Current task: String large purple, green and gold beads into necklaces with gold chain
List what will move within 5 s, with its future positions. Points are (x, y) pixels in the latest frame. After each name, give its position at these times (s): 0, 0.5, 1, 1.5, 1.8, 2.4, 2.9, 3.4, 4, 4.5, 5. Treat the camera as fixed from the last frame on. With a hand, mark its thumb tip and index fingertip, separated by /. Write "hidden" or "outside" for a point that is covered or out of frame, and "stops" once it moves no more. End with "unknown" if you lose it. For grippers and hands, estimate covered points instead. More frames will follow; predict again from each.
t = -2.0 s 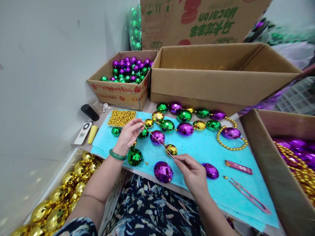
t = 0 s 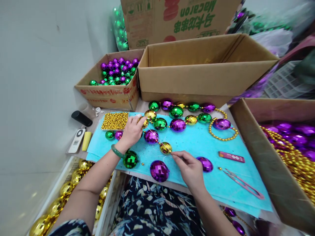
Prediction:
long thin beading needle: (158, 141) (159, 139) (163, 142) (161, 126) (157, 131) (149, 138) (148, 137) (150, 141) (155, 120) (224, 57) (147, 140)
medium gold faceted bead: (144, 123) (148, 125) (157, 133) (169, 137) (164, 141) (157, 144) (156, 144) (159, 150) (160, 158) (161, 167) (157, 149)
medium green faceted bead: (110, 136) (110, 136) (110, 136) (110, 136) (110, 136) (110, 136) (110, 136) (110, 136) (110, 135) (111, 134) (113, 128)
large purple faceted bead: (159, 171) (159, 171) (159, 171) (159, 171) (159, 171) (159, 171) (159, 171) (159, 171) (153, 186) (147, 181) (146, 157)
small gold spacer bead: hidden hidden hidden hidden (126, 117) (136, 122) (144, 132) (153, 143) hidden hidden hidden
left hand: (142, 127)/(147, 118) (144, 131)/(153, 126) (151, 140)/(162, 137) (124, 122)/(126, 121) (126, 118)/(126, 117) (135, 120)/(134, 118) (138, 124)/(135, 120) (149, 133)/(150, 135) (122, 122)/(123, 120) (115, 136)/(110, 131) (112, 129)/(114, 126)
right hand: (173, 154)/(171, 155) (171, 150)/(169, 151) (167, 146)/(166, 147) (175, 148)/(174, 148) (172, 152)/(171, 151) (166, 154)/(165, 154) (165, 154)/(164, 154) (165, 149)/(164, 145) (167, 141)/(167, 140) (216, 86)/(215, 86) (156, 146)/(155, 146)

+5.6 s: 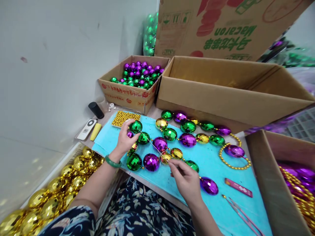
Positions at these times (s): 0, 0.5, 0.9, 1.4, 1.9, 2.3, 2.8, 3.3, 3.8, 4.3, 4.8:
medium green faceted bead: (136, 127) (145, 135) (147, 135) (149, 133) (150, 136) (164, 152) (163, 155) (163, 155) (162, 154) (163, 154) (161, 156)
small gold spacer bead: hidden hidden hidden hidden hidden hidden hidden (135, 120) (142, 127) (151, 138) (155, 148)
left hand: (139, 134)/(136, 121) (144, 140)/(149, 133) (148, 141)/(150, 131) (146, 133)/(145, 128) (149, 134)/(147, 129) (155, 147)/(157, 137) (132, 126)/(133, 126) (136, 121)/(137, 122) (141, 127)/(143, 126) (139, 128)/(141, 127) (129, 139)/(127, 133)

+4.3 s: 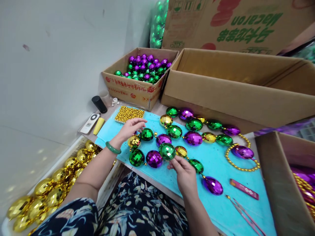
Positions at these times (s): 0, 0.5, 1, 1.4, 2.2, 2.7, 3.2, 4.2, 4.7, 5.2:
long thin beading needle: (159, 140) (156, 141) (149, 142) (151, 143) (165, 149) (191, 159) (218, 182) (255, 191) (272, 195) (292, 207)
medium green faceted bead: (167, 151) (165, 153) (160, 154) (161, 155) (166, 157) (178, 184) (180, 184) (183, 184) stops
medium purple faceted bead: (130, 132) (129, 132) (135, 125) (139, 127) (158, 141) (181, 176) (179, 204) (205, 196) stops
large purple faceted bead: (154, 159) (154, 159) (154, 159) (154, 159) (154, 159) (154, 159) (154, 159) (154, 159) (154, 159) (160, 170)
large green faceted bead: (136, 157) (136, 157) (136, 157) (136, 157) (136, 157) (136, 157) (136, 157) (136, 157) (135, 156) (128, 155)
small gold spacer bead: (156, 134) (159, 145) (153, 148) (155, 148) hidden hidden hidden hidden hidden hidden
left hand: (144, 124)/(145, 123) (132, 135)/(130, 128) (131, 122)/(137, 124) (134, 123)/(141, 124) (160, 146)/(160, 132) (197, 166)/(202, 167) (228, 184)/(237, 191) unknown
right hand: (171, 158)/(171, 159) (170, 160)/(170, 161) (166, 163)/(165, 164) (168, 163)/(167, 164) (171, 163)/(172, 160) (197, 183)/(197, 174) (196, 196)/(193, 194) (240, 203)/(239, 203) (262, 213)/(265, 216) (272, 227)/(274, 229)

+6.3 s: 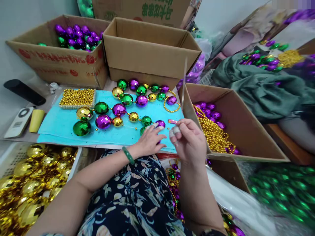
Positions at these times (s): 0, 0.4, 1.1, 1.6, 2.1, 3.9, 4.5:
long thin beading needle: (184, 88) (189, 96) (195, 106) hidden hidden hidden hidden
medium green faceted bead: (143, 132) (122, 120) (117, 117) stops
pink thread snips: (178, 136) (178, 136) (178, 136) (178, 136) (178, 136) (178, 136) (185, 143)
left hand: (164, 145)/(164, 137) (136, 131)/(137, 131) (162, 141)/(164, 142) (136, 132)/(135, 135) (133, 126)/(130, 129) (163, 137)/(161, 139) (163, 133)/(160, 135)
right hand: (183, 124)/(181, 124) (214, 124)/(216, 127) (190, 128)/(189, 128) (204, 133)/(203, 134) (176, 137)/(171, 133) (239, 111)/(232, 108) (189, 147)/(185, 144)

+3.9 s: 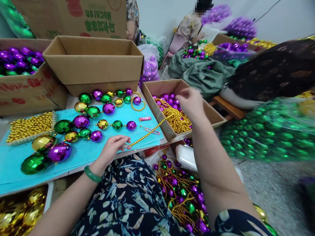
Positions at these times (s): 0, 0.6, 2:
pink thread snips: (151, 130) (156, 135) (146, 127)
right hand: (177, 98)/(173, 97) (159, 137)/(157, 136) (147, 130)/(147, 132)

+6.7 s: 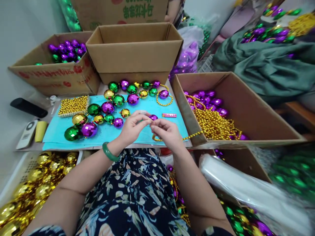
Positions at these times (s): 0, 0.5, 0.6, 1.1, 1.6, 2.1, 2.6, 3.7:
gold bead chain: (185, 138) (182, 138) (183, 138) (191, 134) (184, 136) (186, 134) (163, 138) (186, 132)
left hand: (149, 120)/(153, 123) (157, 146)/(157, 146) (156, 146)/(156, 147) (157, 120)/(157, 122) (154, 122)/(154, 123) (155, 126)/(155, 127) (157, 126)/(157, 128) (158, 127)/(155, 130)
right hand: (152, 125)/(153, 125) (197, 119)/(197, 120) (197, 119)/(197, 119) (162, 124)/(162, 126) (153, 126)/(154, 129) (156, 125)/(156, 123) (165, 120)/(165, 123) (158, 124)/(158, 127)

